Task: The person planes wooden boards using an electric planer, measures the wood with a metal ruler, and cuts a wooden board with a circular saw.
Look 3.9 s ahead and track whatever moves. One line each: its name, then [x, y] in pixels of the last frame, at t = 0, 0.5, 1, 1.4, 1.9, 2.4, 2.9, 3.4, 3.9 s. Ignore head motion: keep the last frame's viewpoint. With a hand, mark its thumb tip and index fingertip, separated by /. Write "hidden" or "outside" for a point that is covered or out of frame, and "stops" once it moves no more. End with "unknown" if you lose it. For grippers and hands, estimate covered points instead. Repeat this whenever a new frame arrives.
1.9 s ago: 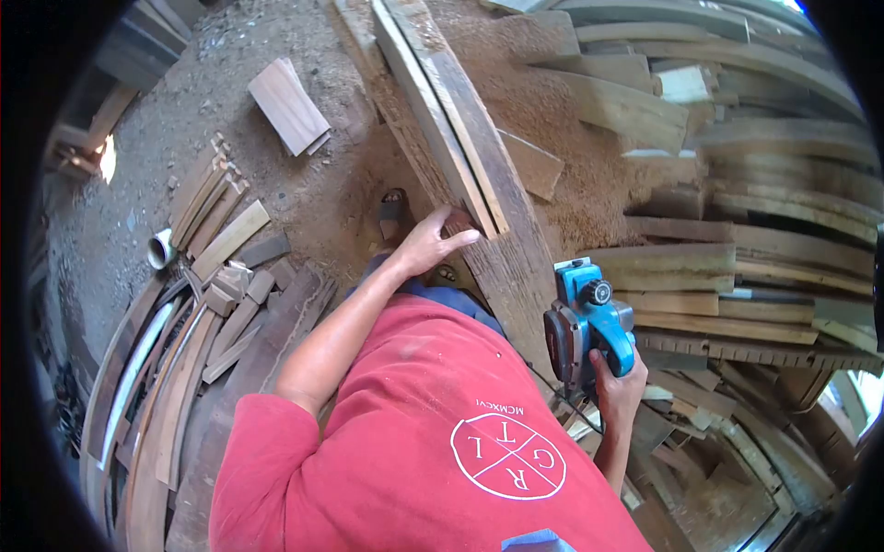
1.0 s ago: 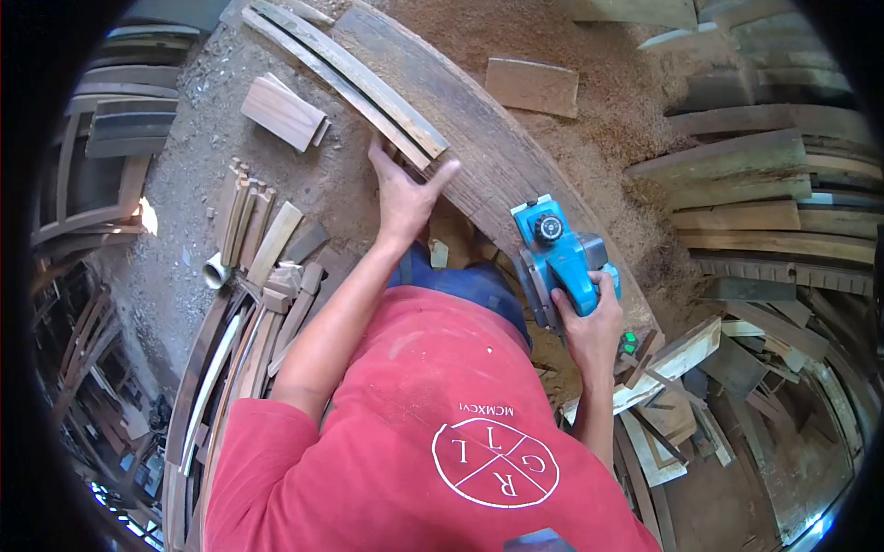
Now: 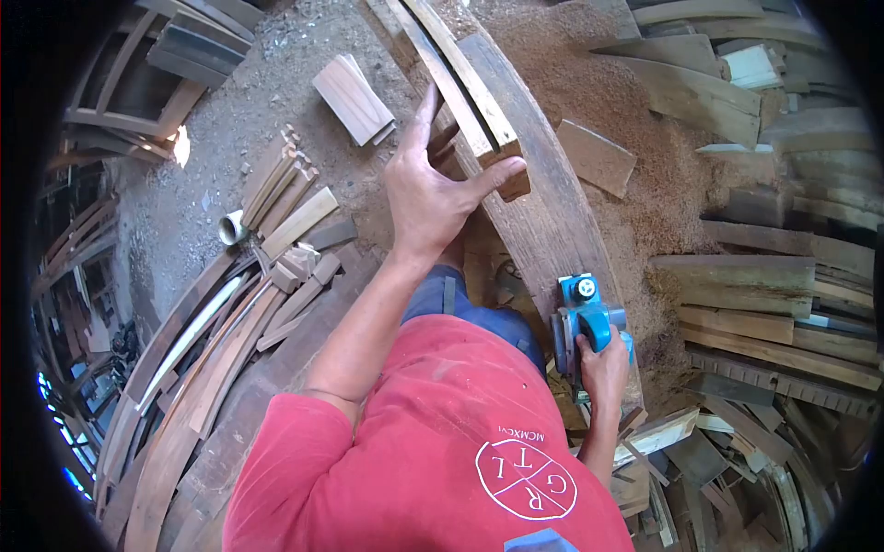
blue electric planer: [588, 328] [590, 318] [590, 303] [588, 307] [588, 317] stops
pair of grey wooden boards: [459, 90] [402, 17] [397, 32] [394, 65] [447, 90] [444, 84] [444, 85] [445, 82] [478, 149]
left hand: [519, 163]/[435, 94] [444, 20]/[375, 16] [414, 12]/[373, 13] [413, 64]/[361, 33] [504, 161]/[436, 128] [495, 144]/[441, 116] [498, 145]/[440, 114] [501, 146]/[443, 118] [494, 213]/[480, 183]

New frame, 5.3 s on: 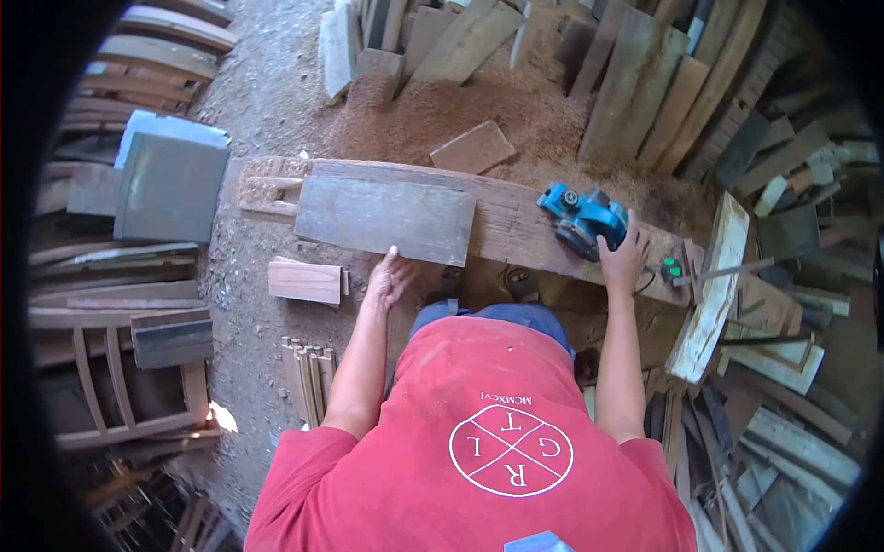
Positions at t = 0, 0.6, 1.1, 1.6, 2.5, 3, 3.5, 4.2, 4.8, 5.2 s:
wooden guide block with metal rod: hidden hidden [640, 377] [640, 377] [640, 377] [640, 377] [640, 377] [639, 374] [732, 359] hidden
left hand: [395, 247]/[402, 250] [366, 235]/[380, 232] [358, 245]/[368, 250] [638, 352]/[646, 339] [725, 319]/[731, 299] [731, 313]/[736, 294] [729, 304]/[731, 290] [730, 306]/[733, 291] [730, 320]/[736, 302] [592, 354]/[603, 340]
right hand: [598, 242]/[624, 214] [531, 397]/[550, 392] [532, 422]/[542, 422] [578, 418]/[579, 418] [585, 417]/[585, 416] [619, 397]/[616, 399] [624, 383]/[621, 379] [634, 370]/[627, 375] [723, 379]/[731, 384] [670, 380]/[667, 386]

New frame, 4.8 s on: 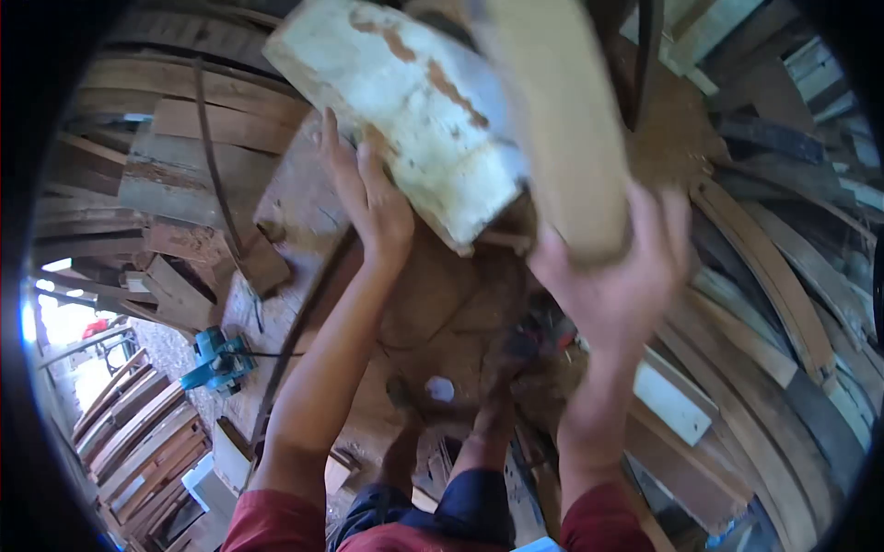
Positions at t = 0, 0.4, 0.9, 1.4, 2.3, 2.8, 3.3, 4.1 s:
blue electric planer: [217, 362] [217, 362] [217, 362] [217, 362] [217, 362] [225, 360] [202, 354] [222, 342]
wooden guide block with metal rod: [555, 117] hidden hidden hidden [467, 67] stops
red circular saw: [539, 338] [539, 338] [548, 311] [496, 338] [233, 534] [266, 493] [255, 439] [203, 456]
left hand: [360, 143]/[330, 114] [388, 413]/[383, 386] [359, 476]/[355, 466] [371, 483]/[367, 473] [220, 510]/[214, 507] [235, 500]/[233, 491] [224, 454]/[232, 445] [198, 453]/[200, 444]
right hand: [543, 226]/[610, 180] [578, 276]/[594, 279] [547, 306]/[561, 309] [502, 360]/[512, 358] outside/[226, 551] [201, 384]/[192, 356] [185, 420]/[163, 397] [178, 443]/[184, 434]

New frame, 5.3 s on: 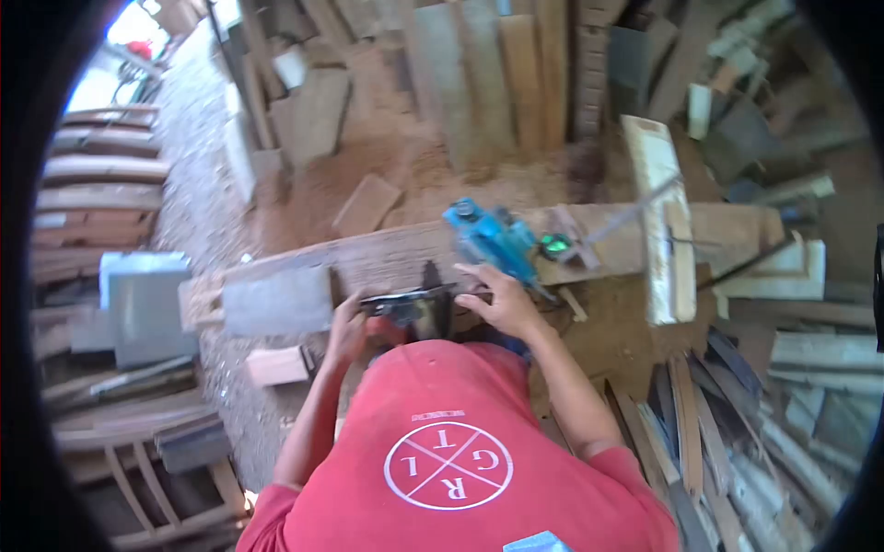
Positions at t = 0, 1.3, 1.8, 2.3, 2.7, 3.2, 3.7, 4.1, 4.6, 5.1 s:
wooden guide block with metal rod: [681, 258] [683, 253] [698, 248] [481, 176] [281, 246] [247, 325] [267, 329] [291, 306] [286, 302] [281, 308]
red circular saw: [413, 312] [413, 315] [395, 314] [388, 326] [336, 338] [355, 326] [400, 314] [395, 311] [393, 307] [405, 307]
left hand: [368, 314]/[386, 292] [437, 308]/[437, 297] [407, 289]/[405, 288] [409, 299]/[420, 281] [285, 277]/[291, 251] [266, 325]/[255, 305] [288, 341]/[276, 315] [303, 327]/[293, 297] [285, 296]/[275, 306] [380, 290]/[392, 298]
right hand: [459, 299]/[459, 268] [672, 265]/[700, 276] [678, 281]/[699, 294] [454, 268]/[501, 225] [315, 307]/[307, 258] [374, 303]/[373, 295] [447, 283]/[441, 277] [442, 280]/[438, 273] [438, 274]/[433, 268] [434, 280]/[435, 272]

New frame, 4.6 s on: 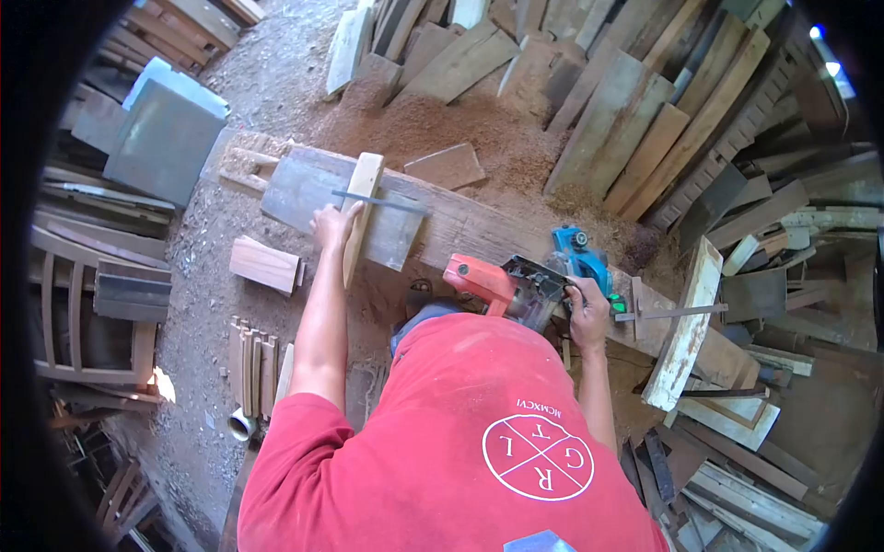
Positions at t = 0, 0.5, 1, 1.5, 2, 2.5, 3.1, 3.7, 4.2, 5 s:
blue electric planer: [580, 261] [580, 261] [580, 261] [580, 261] [580, 261] [580, 261] [580, 261] [581, 271] [601, 293] [610, 291]
red circular saw: [508, 288] [521, 295] [514, 301] [514, 297] [528, 295] [537, 291] [543, 290] [541, 291] [538, 291] [522, 286]
green and black tape measure: [617, 304] [617, 304] [617, 304] [617, 304] [617, 304] [617, 304] [617, 304] [617, 304] [636, 312] [630, 314]
wooden T-shaped marking gauge: [641, 312] [641, 312] [641, 312] [641, 312] [641, 312] [641, 312] [641, 312] [641, 312] [646, 316] [658, 306]
left hand: [361, 208]/[339, 210] [508, 267]/[507, 279] [507, 285]/[501, 287] [460, 294]/[476, 259] [514, 286]/[509, 261] [538, 285]/[534, 294] [537, 287]/[527, 294] [544, 298]/[522, 307] [545, 298]/[518, 306] [522, 281]/[521, 299]
right hand: [572, 285]/[569, 278] [567, 288]/[567, 282] [558, 296]/[560, 288] [576, 297]/[577, 288] [580, 310]/[580, 299] [586, 308]/[585, 296] [586, 306]/[585, 294] [591, 275]/[606, 262] [616, 291]/[630, 283] [571, 286]/[570, 289]

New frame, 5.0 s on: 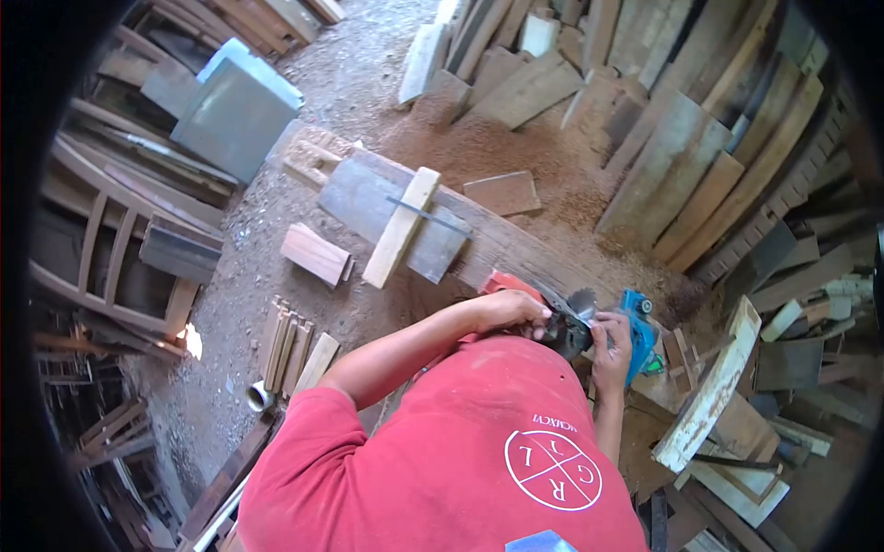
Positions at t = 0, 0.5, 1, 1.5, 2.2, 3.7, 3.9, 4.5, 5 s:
wooden guide block with metal rod: [401, 226] [419, 199] [422, 183] [451, 252] [455, 259] [553, 288] [557, 292] [557, 299] [565, 305]
red circular saw: [546, 317] [544, 322] [546, 321] [553, 316] [549, 315] [545, 320] [545, 323] [572, 339] [581, 338]
left hand: [546, 313]/[542, 330] [412, 197]/[398, 194] [396, 201]/[396, 191] [426, 262]/[433, 237] [427, 262]/[438, 236] [515, 279]/[523, 273] [516, 286]/[531, 270] [527, 294]/[542, 288] [542, 306]/[556, 296]
right hand: [593, 326]/[592, 329] [593, 343]/[593, 345] [598, 340]/[597, 341] [600, 332]/[600, 337] [601, 332]/[602, 336] [597, 336]/[599, 344] [600, 341]/[604, 340] [603, 353]/[603, 346] [706, 422]/[712, 429]

